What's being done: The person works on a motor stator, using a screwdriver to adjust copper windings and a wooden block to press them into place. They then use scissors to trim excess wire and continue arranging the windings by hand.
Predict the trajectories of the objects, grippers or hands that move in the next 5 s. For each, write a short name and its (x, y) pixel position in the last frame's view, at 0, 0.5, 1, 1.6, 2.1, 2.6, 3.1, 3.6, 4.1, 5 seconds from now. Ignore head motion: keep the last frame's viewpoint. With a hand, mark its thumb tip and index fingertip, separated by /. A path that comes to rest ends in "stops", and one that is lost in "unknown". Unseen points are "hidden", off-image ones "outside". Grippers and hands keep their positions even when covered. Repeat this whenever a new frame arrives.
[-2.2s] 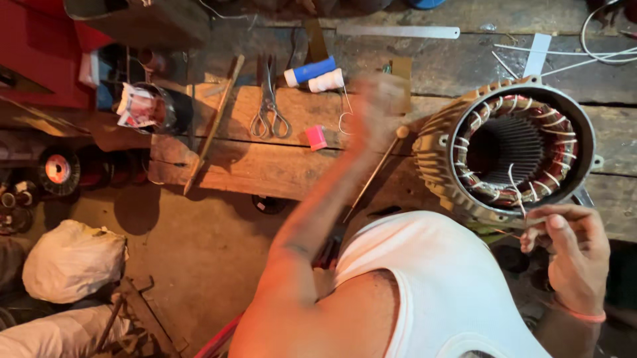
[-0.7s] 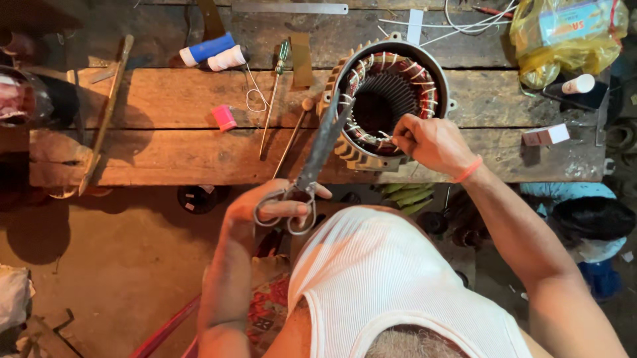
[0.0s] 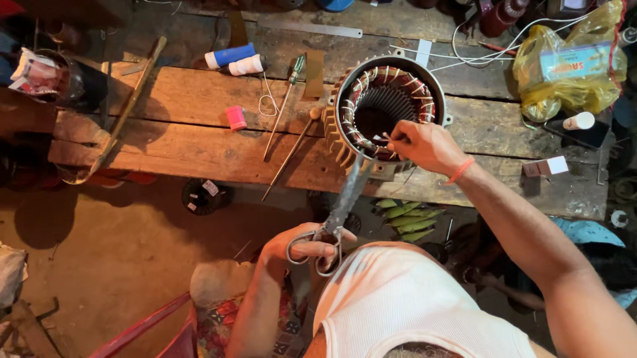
large metal scissors: (335, 219) (367, 203) (382, 181) (399, 165) (399, 165) (403, 168) (404, 170) (402, 174) (235, 128) (230, 118)
short piece of white binding thread: (383, 138) (391, 143) hidden hidden hidden hidden hidden hidden hidden (283, 69)
left hand: (331, 251)/(348, 241) (357, 237)/(384, 223) (382, 219)/(409, 201) (409, 193)/(436, 176) (404, 198)/(434, 181) (415, 195)/(427, 186) (413, 192)/(424, 186) (410, 206)/(420, 187) (257, 136)/(238, 139) (307, 103)/(312, 100)
right hand: (390, 146)/(397, 142) (395, 140)/(400, 135) (395, 133)/(403, 128) (403, 145)/(408, 144) (404, 146)/(408, 145) (397, 152)/(405, 148) (399, 160)/(406, 154) (413, 162)/(417, 156) (469, 139)/(472, 139) (437, 103)/(433, 103)

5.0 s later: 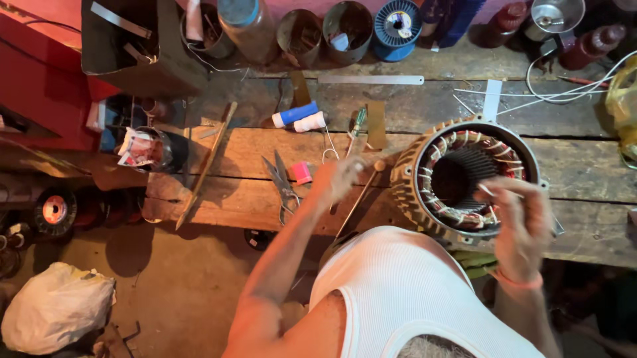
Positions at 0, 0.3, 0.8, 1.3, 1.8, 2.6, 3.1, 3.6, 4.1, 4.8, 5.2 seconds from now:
motor stator with copper windings: (468, 181) (468, 181) (468, 181) (468, 181) (468, 181) (468, 178) (469, 179) (467, 177) (473, 193) (451, 185) (451, 184)
short piece of white binding thread: (329, 142) (336, 107) (334, 93) hidden hidden hidden hidden hidden hidden hidden hidden
green-handled screwdriver: (351, 144) (351, 144) (352, 120) (320, 135) stops
metal rod with round wooden knob: (358, 201) (358, 201) (358, 201) (330, 233) (318, 169) (318, 179) stops
brown rectangular strip: (376, 124) (376, 124) (368, 115) (336, 115) stops
left hand: (356, 172)/(360, 167) (337, 126)/(335, 114) (365, 153)/(379, 137) (369, 185)/(374, 163) (335, 172)/(336, 154) (424, 216)/(437, 187) (440, 199)/(444, 182) (444, 193)/(442, 183) (436, 195)/(446, 181) (441, 239)/(454, 203) (445, 254)/(450, 210)
right hand: (503, 195)/(498, 192) (523, 198)/(520, 199) (500, 199)/(498, 193) (497, 197)/(496, 192) (498, 204)/(497, 197) (465, 233)/(483, 210) (463, 217)/(465, 212) (472, 216)/(466, 217) (498, 237)/(519, 220) (462, 240)/(440, 233) (450, 236)/(440, 228)

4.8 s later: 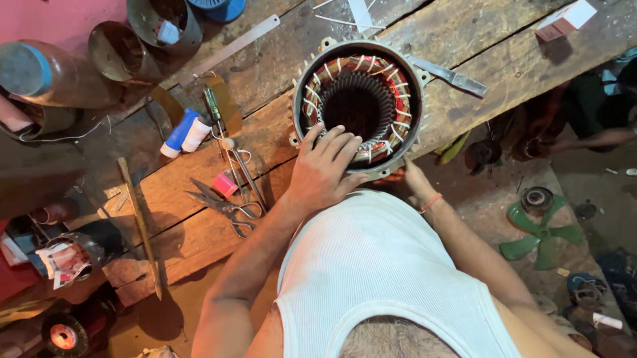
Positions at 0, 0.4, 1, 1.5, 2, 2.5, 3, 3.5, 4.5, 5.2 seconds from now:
motor stator with copper windings: (358, 109) (358, 108) (363, 119) (339, 65) (306, 52) (248, 86) (237, 73) (258, 61) (258, 99) (260, 124)
left hand: (365, 179)/(355, 138) (379, 187)/(360, 143) (381, 187)/(358, 151) (371, 123)/(346, 109) (309, 63)/(296, 58) (241, 144)/(243, 127) (276, 109)/(298, 105) (284, 100)/(286, 97) (209, 69)/(209, 67) (222, 167)/(202, 151)
right hand: (404, 149)/(383, 153) (392, 151)/(380, 149) (400, 144)/(383, 150) (424, 127)/(410, 132) (406, 53)/(407, 39) (225, 6)/outside (170, 6)/(181, 6) outside (224, 36)/(227, 46) (263, 134)/(270, 129)

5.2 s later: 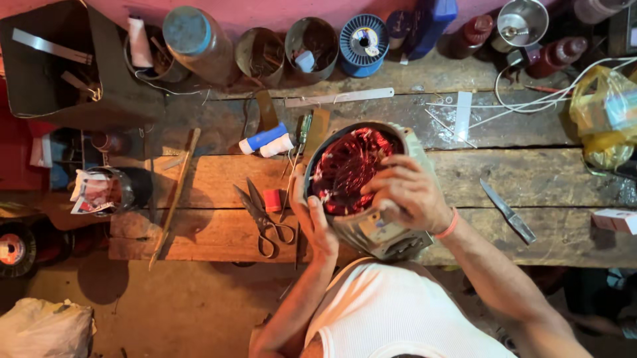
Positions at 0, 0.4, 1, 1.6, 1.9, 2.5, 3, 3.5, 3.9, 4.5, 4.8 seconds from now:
motor stator with copper windings: (366, 189) (362, 203) (406, 200) (402, 204) (406, 211) (394, 213) (390, 206) (398, 194) (397, 206) (399, 208) (394, 201)
left hand: (311, 201)/(299, 177) (312, 225)/(305, 206) (270, 198)/(246, 198) (338, 174)/(343, 160) (363, 175)/(362, 158) (362, 175)/(359, 157) (375, 165)/(381, 148) (379, 150)/(383, 135) (375, 164)/(377, 147) (367, 180)/(368, 167) (406, 211)/(397, 193)
right hand: (373, 205)/(378, 202) (344, 238)/(350, 224) (434, 219)/(437, 220) (459, 214)/(470, 189) (465, 229)/(465, 194) (447, 222)/(454, 189) (449, 210)/(453, 185) (457, 226)/(458, 195) (449, 233)/(449, 208) (449, 216)/(449, 191) (451, 213)/(450, 188)

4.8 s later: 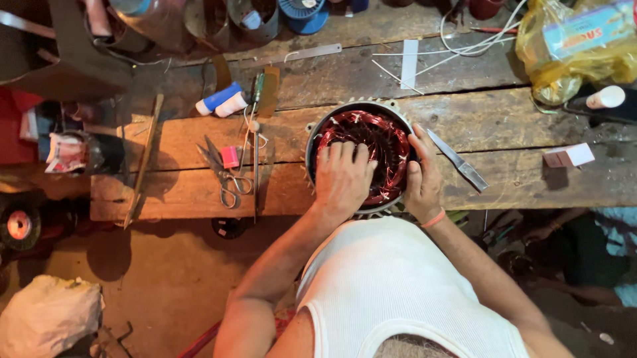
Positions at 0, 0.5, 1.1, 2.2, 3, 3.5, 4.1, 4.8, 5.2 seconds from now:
motor stator with copper windings: (362, 157) (362, 158) (360, 166) (387, 162) (389, 169) (379, 172) (386, 169) (383, 172) (382, 167)
left hand: (375, 166)/(364, 149) (382, 165)/(365, 134) (311, 165)/(331, 140) (319, 168)/(333, 145) (371, 216)/(369, 193) (348, 194)/(351, 176) (378, 197)/(395, 187) (352, 250)/(386, 206) (306, 166)/(310, 139)
right hand: (416, 161)/(414, 136) (414, 165)/(411, 140) (388, 182)/(387, 162) (426, 195)/(409, 181) (371, 170)/(373, 171) (408, 170)/(392, 164) (515, 126)/(479, 146) (429, 196)/(403, 157) (548, 146)/(455, 133)

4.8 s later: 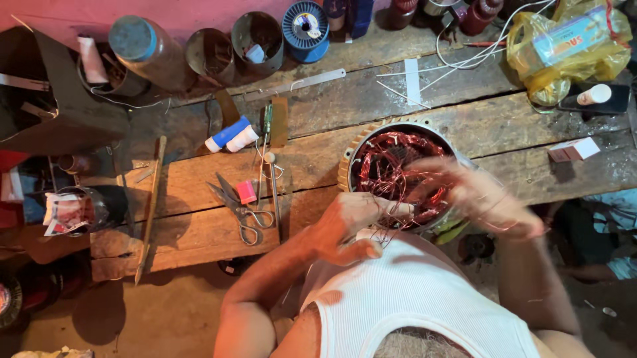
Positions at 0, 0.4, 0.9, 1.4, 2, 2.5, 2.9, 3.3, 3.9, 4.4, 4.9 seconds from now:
left hand: (378, 254)/(403, 209) (324, 178)/(327, 152) (344, 99)/(333, 78) (319, 148)/(302, 129) (396, 209)/(394, 195) (381, 213)/(380, 207) (383, 229)/(393, 214) (375, 222)/(379, 215) (313, 145)/(326, 147) (308, 127)/(327, 109) (325, 142)/(345, 138)
right hand: (444, 194)/(411, 162) (545, 139)/(458, 135) (589, 121)/(520, 120) (546, 174)/(497, 160) (406, 220)/(410, 183) (414, 208)/(419, 184) (411, 203)/(372, 181) (529, 79)/(497, 62) (410, 193)/(397, 175) (431, 175)/(426, 186) (402, 209)/(394, 202)

